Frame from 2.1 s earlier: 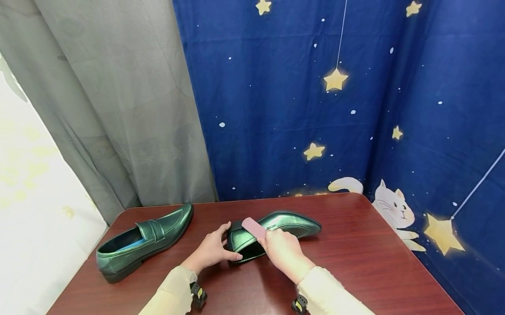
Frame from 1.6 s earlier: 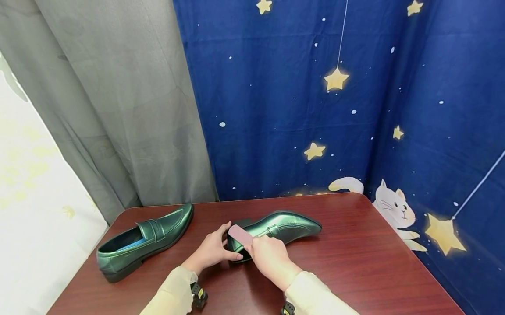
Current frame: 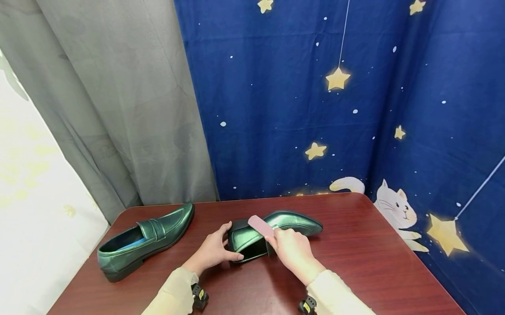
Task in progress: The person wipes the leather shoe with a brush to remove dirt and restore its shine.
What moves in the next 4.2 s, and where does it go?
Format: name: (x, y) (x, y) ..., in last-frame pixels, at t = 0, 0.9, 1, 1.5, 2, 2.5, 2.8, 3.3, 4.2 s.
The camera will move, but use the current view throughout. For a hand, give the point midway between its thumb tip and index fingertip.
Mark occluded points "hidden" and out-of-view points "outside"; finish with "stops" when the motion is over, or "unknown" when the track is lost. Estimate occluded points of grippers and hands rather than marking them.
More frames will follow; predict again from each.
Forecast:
green leather loafer: (275, 225) (271, 235) (271, 235) (272, 234) (271, 233) (271, 229) (271, 225) (273, 216) (271, 213)
pink shoe brush: (263, 228) (281, 222) (283, 222) (299, 221) (314, 223) (327, 225) (328, 224) (328, 227) (323, 233)
left hand: (232, 239) (232, 239) (232, 239) (232, 238) (232, 236) (232, 230) (234, 223) (235, 212) (238, 212)
right hand: (268, 242) (286, 237) (288, 237) (304, 238) (318, 241) (330, 243) (329, 240) (331, 243) (327, 249)

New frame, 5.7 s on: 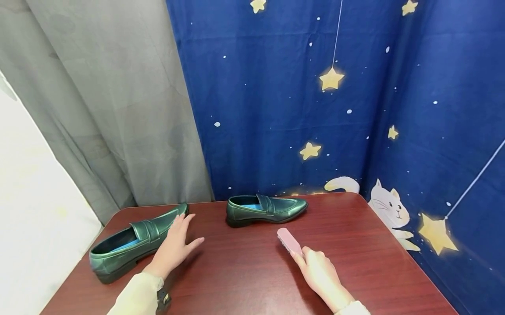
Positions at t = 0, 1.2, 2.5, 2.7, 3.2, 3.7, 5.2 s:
green leather loafer: (140, 242) (143, 241) (163, 256) (173, 255) (195, 253) (220, 250) (263, 244)
pink shoe brush: (290, 242) (280, 251) (265, 253) (263, 252) (252, 251) (246, 251) (231, 246)
left hand: (193, 227) (118, 246) (117, 260) (128, 257) (153, 248) (178, 239) (225, 232)
right hand: (294, 260) (283, 269) (270, 273) (267, 271) (256, 269) (249, 270) (235, 263)

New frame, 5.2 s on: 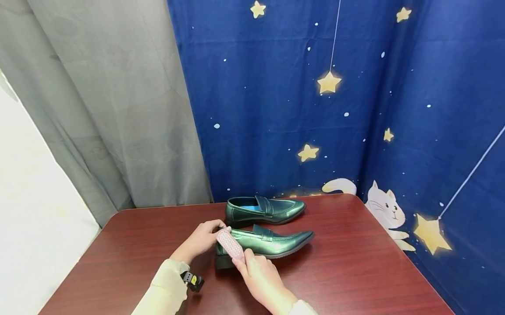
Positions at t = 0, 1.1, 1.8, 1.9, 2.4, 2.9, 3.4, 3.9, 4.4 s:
pink shoe brush: (231, 246) (235, 242) (251, 241) (255, 241) (271, 238) (291, 235) (309, 232) (315, 230) (308, 232)
left hand: (224, 232) (224, 240) stops
right hand: (235, 263) (238, 259) (255, 260) (259, 259) (276, 256) (296, 251) (312, 244) (317, 240) (312, 245)

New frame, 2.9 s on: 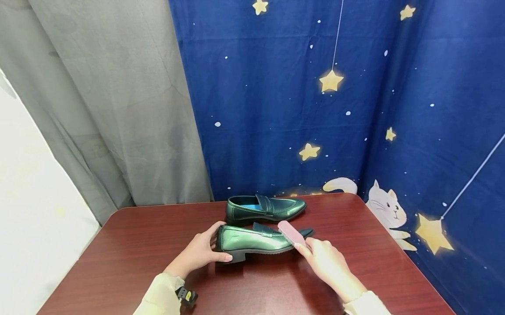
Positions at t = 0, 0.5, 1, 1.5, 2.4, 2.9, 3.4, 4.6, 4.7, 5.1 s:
pink shoe brush: (292, 234) (310, 232) (316, 229) (309, 232) (284, 239) (267, 240) (241, 241) (236, 242) (238, 242) (248, 243)
right hand: (297, 251) (313, 244) (318, 239) (313, 245) (286, 254) (271, 260) (246, 259) (240, 259) (242, 259) (253, 260)

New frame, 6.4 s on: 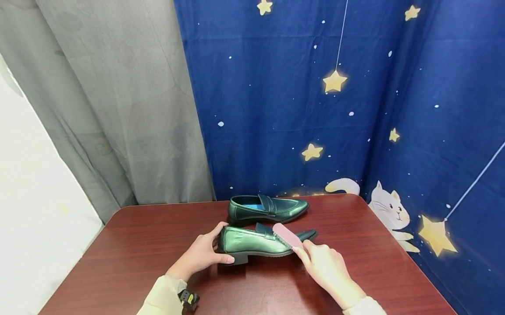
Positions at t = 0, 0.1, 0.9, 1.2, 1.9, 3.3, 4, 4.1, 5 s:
pink shoe brush: (288, 236) (291, 236) (307, 230) (311, 229) (309, 230) (292, 239) (279, 240) (277, 240) (258, 241)
right hand: (296, 254) (299, 253) (315, 246) (318, 244) (317, 246) (297, 260) (285, 260) (283, 260) (263, 258)

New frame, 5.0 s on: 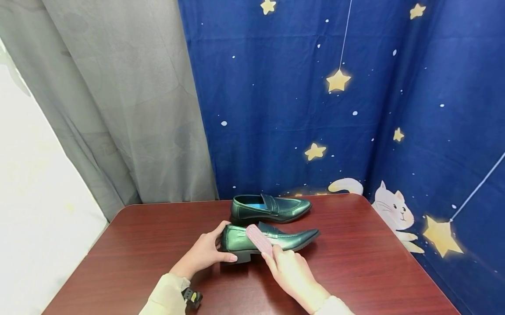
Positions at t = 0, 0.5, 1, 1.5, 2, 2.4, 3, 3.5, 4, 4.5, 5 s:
pink shoe brush: (260, 241) (249, 240) (238, 243) (234, 242) (239, 242) (245, 244) (256, 244) (264, 245) (271, 245) (279, 244) (287, 245)
right hand: (266, 257) (255, 257) (244, 259) (240, 258) (246, 260) (252, 260) (264, 261) (273, 263) (279, 263) (287, 264) (295, 266)

